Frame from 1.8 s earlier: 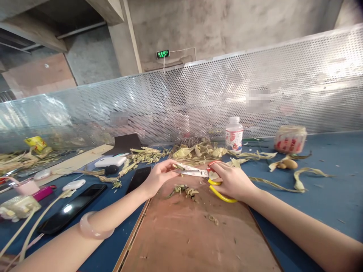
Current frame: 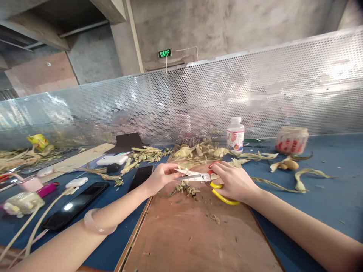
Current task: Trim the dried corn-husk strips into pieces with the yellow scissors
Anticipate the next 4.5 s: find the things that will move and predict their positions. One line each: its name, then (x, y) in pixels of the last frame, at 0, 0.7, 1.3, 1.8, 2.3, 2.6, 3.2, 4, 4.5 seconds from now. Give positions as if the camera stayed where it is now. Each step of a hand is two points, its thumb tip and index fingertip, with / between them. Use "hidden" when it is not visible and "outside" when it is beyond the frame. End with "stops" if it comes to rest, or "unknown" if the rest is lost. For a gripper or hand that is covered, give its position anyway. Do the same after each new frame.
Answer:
scissors with yellow and red handles: (210, 178) (210, 179) (209, 178) (215, 168) (210, 177) stops
right hand: (212, 183)/(212, 174) (212, 184)/(212, 174) (214, 182)/(213, 174) (215, 175)/(218, 168) (212, 182)/(212, 172) stops

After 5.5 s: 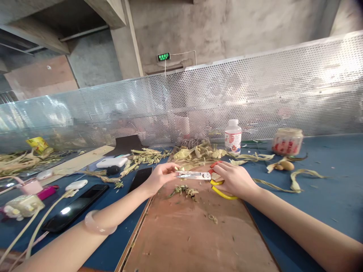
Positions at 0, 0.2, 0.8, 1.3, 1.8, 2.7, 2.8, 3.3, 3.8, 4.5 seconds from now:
scissors with yellow and red handles: (210, 177) (209, 176) (212, 167) (213, 166) (208, 172) stops
left hand: (180, 174)/(182, 171) (180, 176)/(183, 174) (179, 170)/(181, 168) (182, 172)/(180, 169) (184, 175)/(183, 168) (184, 174)/(182, 166) (184, 174)/(182, 166) (181, 171)/(178, 165) stops
right hand: (213, 180)/(214, 174) (213, 179)/(214, 173) (210, 175)/(215, 167) (212, 173)/(215, 165) (211, 179)/(212, 170) (211, 179)/(211, 170) (210, 179)/(211, 170) (211, 178)/(212, 170) (211, 179)/(212, 170) (209, 179)/(214, 172)

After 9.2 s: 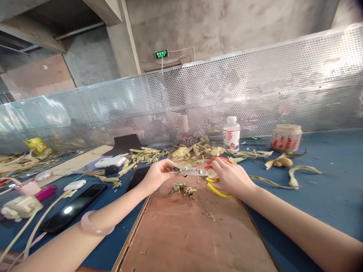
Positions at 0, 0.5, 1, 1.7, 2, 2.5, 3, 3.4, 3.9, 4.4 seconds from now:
right hand: (208, 178)/(212, 169) (208, 179)/(211, 169) (208, 179)/(211, 169) (208, 179)/(211, 170) (208, 179)/(211, 169) (206, 179)/(211, 169) (205, 177)/(210, 167) (212, 175)/(215, 167) (213, 173)/(215, 165) (216, 172)/(217, 167)

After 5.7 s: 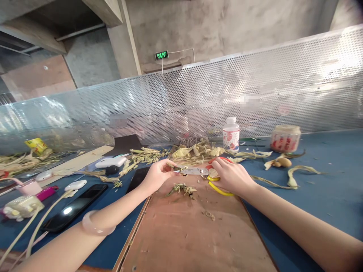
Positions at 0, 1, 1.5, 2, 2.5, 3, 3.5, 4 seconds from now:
left hand: (180, 173)/(177, 168) (180, 174)/(177, 168) (178, 169)/(175, 165) (177, 169)/(175, 163) (176, 166)/(172, 153) (175, 165)/(169, 151) (176, 167)/(172, 162) (175, 165)/(171, 161)

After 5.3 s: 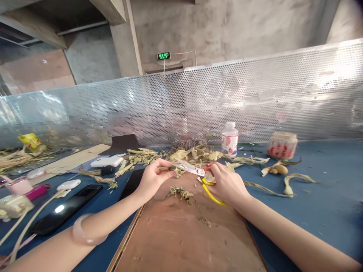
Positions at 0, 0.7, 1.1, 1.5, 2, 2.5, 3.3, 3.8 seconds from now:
scissors with yellow and red handles: (204, 174) (205, 174) (209, 168) (207, 170) (209, 167) (211, 167) (208, 167) (208, 167)
left hand: (176, 172)/(170, 168) (176, 173)/(170, 168) (175, 171)/(171, 166) (175, 173)/(172, 167) (171, 167)/(167, 162) stops
right hand: (205, 180)/(209, 174) (209, 180)/(211, 173) (207, 175)/(213, 172) (209, 176)/(210, 169) (212, 172)/(215, 167) (212, 172)/(215, 165) (211, 173)/(215, 166) (212, 172)/(216, 168)

